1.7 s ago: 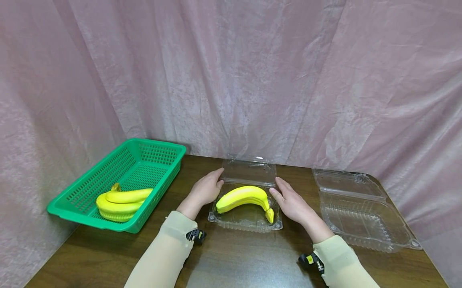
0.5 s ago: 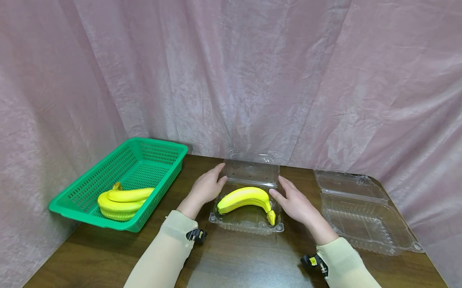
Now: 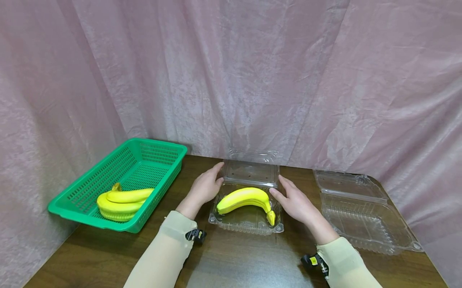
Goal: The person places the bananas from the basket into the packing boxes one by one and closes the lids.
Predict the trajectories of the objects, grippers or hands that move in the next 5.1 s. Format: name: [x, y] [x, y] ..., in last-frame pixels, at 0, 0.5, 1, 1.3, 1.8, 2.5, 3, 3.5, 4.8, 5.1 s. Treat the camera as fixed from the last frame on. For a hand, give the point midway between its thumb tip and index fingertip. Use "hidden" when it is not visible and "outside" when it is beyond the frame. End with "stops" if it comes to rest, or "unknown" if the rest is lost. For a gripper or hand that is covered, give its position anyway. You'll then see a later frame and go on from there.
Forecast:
right hand: [273, 181] [274, 183] [275, 184] [275, 185] [277, 182] [278, 180] [278, 178] [281, 174] stops

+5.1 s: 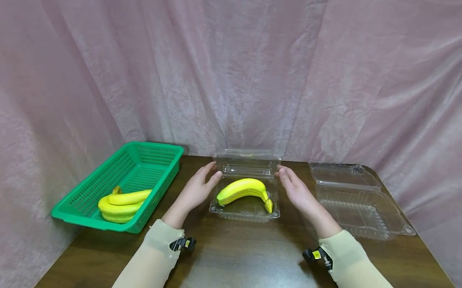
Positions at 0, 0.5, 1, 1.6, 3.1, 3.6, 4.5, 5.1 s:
left hand: [216, 167] [218, 169] [219, 168] [219, 168] [222, 175] [223, 177] [225, 181] unknown
right hand: [277, 167] [279, 169] [280, 170] [283, 169] [275, 181] [275, 182] [272, 187] [271, 188]

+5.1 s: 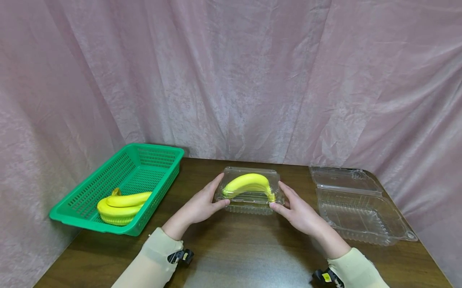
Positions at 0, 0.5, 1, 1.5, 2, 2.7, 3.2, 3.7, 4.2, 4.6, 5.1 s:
right hand: [272, 191] [273, 191] [275, 192] [277, 193] [275, 205] [276, 207] [276, 207] [279, 209] [279, 209] [276, 209] [274, 207]

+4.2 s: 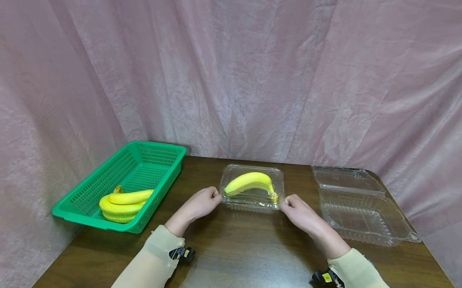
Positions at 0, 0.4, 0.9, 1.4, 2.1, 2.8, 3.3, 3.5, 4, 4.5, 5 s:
left hand: [215, 199] [215, 198] [215, 198] [215, 198] [214, 198] [214, 198] [216, 200] [216, 199] [214, 193] [215, 187] [223, 188]
right hand: [281, 209] [279, 208] [276, 206] [276, 207] [278, 209] [276, 209] [278, 209] [277, 206] [279, 195] [277, 194] [271, 199]

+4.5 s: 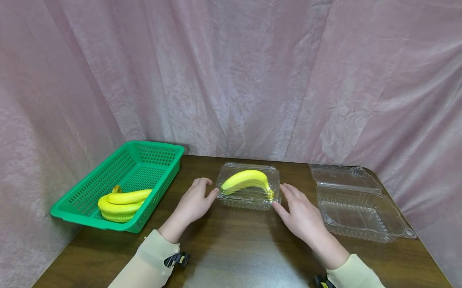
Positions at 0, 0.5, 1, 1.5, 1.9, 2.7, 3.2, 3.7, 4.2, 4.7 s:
clear plastic clamshell box: [248, 186] [248, 186] [249, 187] [249, 187] [247, 187] [238, 183] [231, 180] [226, 178] [223, 175] [220, 173]
yellow banana: [248, 178] [248, 178] [248, 178] [248, 178] [247, 178] [237, 174] [231, 171] [226, 170] [222, 167] [219, 165]
left hand: [213, 186] [221, 187] [230, 193] unknown
right hand: [275, 192] [269, 197] [263, 200] [261, 202] [260, 201] [250, 196] [243, 192] [237, 189] [233, 186] [230, 185]

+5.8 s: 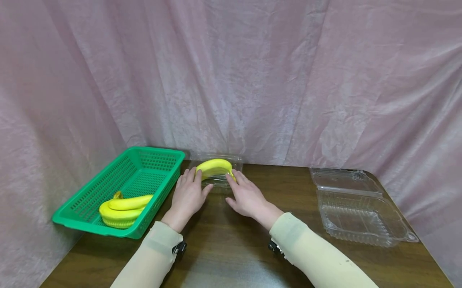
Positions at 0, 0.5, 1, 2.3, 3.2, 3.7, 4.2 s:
left hand: [204, 177] [203, 175] [201, 174] [201, 174] [206, 174] [214, 174] [223, 175]
right hand: [225, 186] [223, 185] [222, 183] [223, 183] [235, 184] [248, 188] [266, 193]

